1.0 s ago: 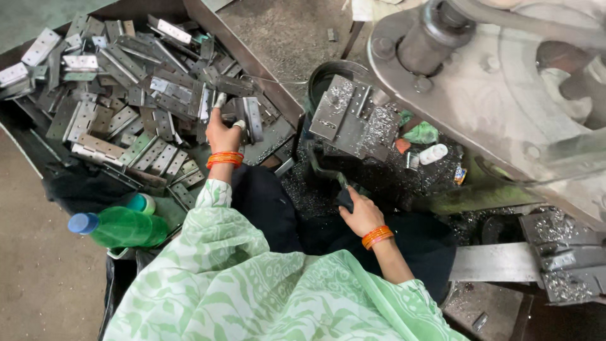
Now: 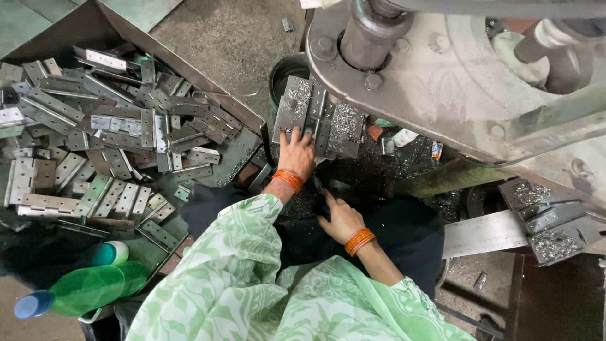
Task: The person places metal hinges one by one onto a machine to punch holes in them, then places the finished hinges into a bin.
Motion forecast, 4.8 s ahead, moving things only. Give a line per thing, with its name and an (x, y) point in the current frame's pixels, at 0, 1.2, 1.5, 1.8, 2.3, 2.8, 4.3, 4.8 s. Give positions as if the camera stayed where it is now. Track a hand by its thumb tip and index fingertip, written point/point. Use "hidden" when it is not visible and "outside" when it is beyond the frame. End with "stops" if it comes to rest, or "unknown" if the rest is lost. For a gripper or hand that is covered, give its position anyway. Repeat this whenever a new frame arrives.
steel hinge: (315, 128) (316, 111) (316, 108) (317, 109) (318, 112) (314, 122) (310, 151) (307, 145)
dark machine lever handle: (328, 195) (323, 200) (316, 216) (323, 200) (317, 215) (315, 218) (320, 204) (321, 201)
left hand: (310, 154)/(310, 141) (313, 147)/(312, 142) (313, 148)/(311, 142) (309, 146)/(310, 137) (310, 140)/(312, 130) (311, 134)/(314, 122) (307, 169)/(307, 162) (311, 162)/(310, 155)
right hand: (320, 219)/(327, 188) (321, 224)/(329, 192) (313, 237)/(324, 206) (320, 227)/(328, 196) (314, 235)/(326, 204) (312, 238)/(322, 209) (318, 223)/(328, 192) (317, 216)/(327, 192)

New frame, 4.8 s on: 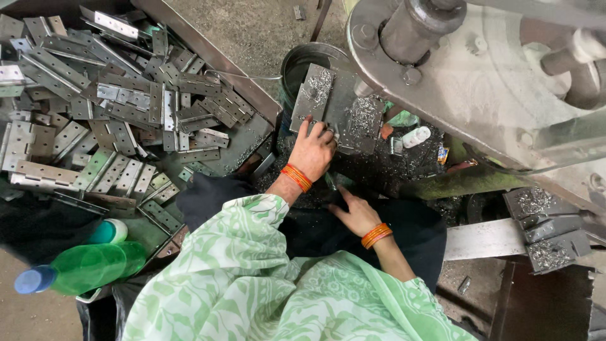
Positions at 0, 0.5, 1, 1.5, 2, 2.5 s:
steel hinge: (328, 134) (363, 139) (335, 135) (336, 128) (335, 120) (340, 111)
dark machine lever handle: (337, 192) (333, 185) (334, 189) (335, 193) (331, 205) (340, 192)
left hand: (330, 151)/(329, 144) (344, 133)/(342, 126) (332, 148)/(325, 136) (326, 142)/(327, 132) (329, 138)/(328, 132) (332, 130)/(331, 126)
right hand: (329, 207)/(340, 183) (370, 153)/(374, 146) (342, 157)/(338, 141) (330, 221)/(339, 187) (324, 229)/(337, 197) (332, 219)/(346, 186)

